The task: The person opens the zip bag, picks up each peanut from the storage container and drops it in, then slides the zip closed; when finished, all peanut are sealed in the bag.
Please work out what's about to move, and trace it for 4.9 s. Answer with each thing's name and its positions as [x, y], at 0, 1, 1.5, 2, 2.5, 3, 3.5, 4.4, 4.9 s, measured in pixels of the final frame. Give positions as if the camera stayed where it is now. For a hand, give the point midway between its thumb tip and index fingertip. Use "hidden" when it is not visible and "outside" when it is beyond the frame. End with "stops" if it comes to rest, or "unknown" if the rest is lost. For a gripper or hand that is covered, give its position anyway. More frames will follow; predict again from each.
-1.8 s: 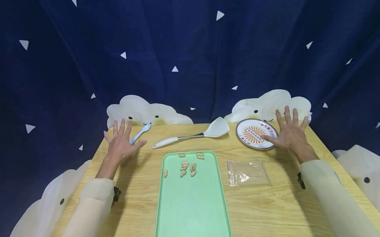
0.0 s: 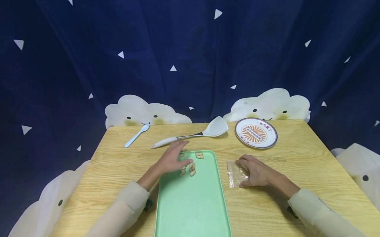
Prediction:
left hand: [192, 150] [216, 160] [225, 163] [228, 166] [228, 166] [229, 165] [231, 166] [232, 166] [228, 166]
right hand: [239, 173] [237, 167] [235, 168] [235, 170] [235, 169] [239, 164] [234, 167] [237, 167] [241, 163]

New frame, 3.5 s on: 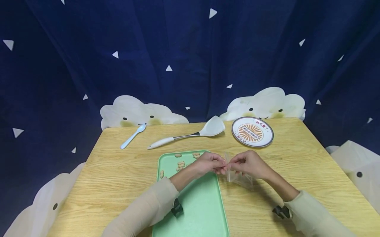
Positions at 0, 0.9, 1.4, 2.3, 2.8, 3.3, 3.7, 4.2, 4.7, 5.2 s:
left hand: [228, 165] [229, 165] [225, 165] [227, 167] [226, 168] [224, 166] [224, 167] [225, 167] [225, 167] [202, 151]
right hand: [231, 166] [234, 166] [238, 162] [244, 165] [240, 166] [238, 164] [237, 166] [231, 161] [227, 166] [229, 165]

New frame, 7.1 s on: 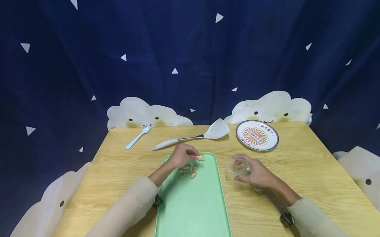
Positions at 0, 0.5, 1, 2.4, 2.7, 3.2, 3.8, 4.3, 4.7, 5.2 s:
peanut in shell: [200, 157] [226, 159] [236, 166] hidden hidden hidden hidden hidden hidden hidden
peanut in shell: [182, 157] [182, 157] [182, 157] [182, 157] [183, 157] [185, 159] [193, 154] [216, 155] [232, 161] hidden
left hand: [200, 157] [226, 158] [233, 164] [183, 156] [185, 157] [186, 160] [194, 154] [218, 154] [232, 160] [222, 154]

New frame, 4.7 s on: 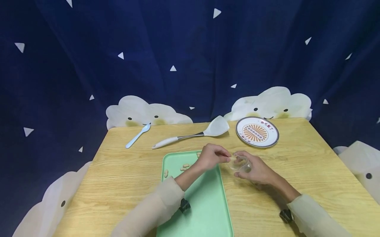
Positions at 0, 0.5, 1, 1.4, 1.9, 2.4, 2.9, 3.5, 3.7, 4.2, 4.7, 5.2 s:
peanut in shell: [201, 157] [201, 157] [201, 157] [201, 157] [203, 158] [202, 159] [214, 154] [235, 161] [239, 164] hidden hidden hidden
left hand: [232, 158] [222, 152] [205, 148] [203, 154] [204, 158] [205, 159] [217, 153] [234, 160] [234, 159] [214, 153] [202, 152] [203, 155]

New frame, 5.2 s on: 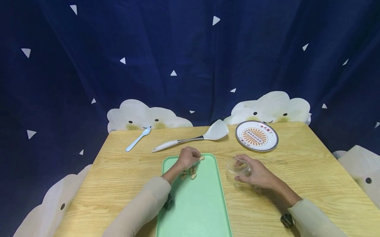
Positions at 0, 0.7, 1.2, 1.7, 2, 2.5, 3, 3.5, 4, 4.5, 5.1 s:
peanut in shell: [201, 158] [204, 158] [214, 154] [231, 163] hidden hidden hidden hidden hidden hidden hidden
peanut in shell: [185, 169] [185, 169] [185, 169] [185, 169] [185, 169] [185, 169] [185, 169] [186, 169] [187, 168] [200, 160] [230, 162]
left hand: [202, 158] [205, 158] [216, 155] [230, 162] [224, 159] [203, 160] [188, 165] [188, 169] [189, 168] [203, 159] [231, 162]

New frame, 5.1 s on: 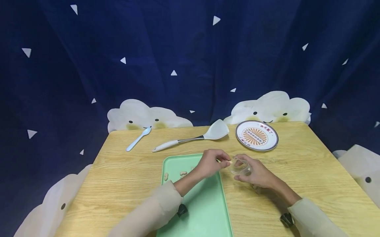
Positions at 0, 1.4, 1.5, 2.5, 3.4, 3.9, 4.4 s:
peanut in shell: [192, 170] [192, 170] [192, 169] [193, 166] [223, 161] [235, 166] hidden
left hand: [232, 162] [195, 164] [195, 165] [195, 165] [223, 160] [233, 165] [219, 161]

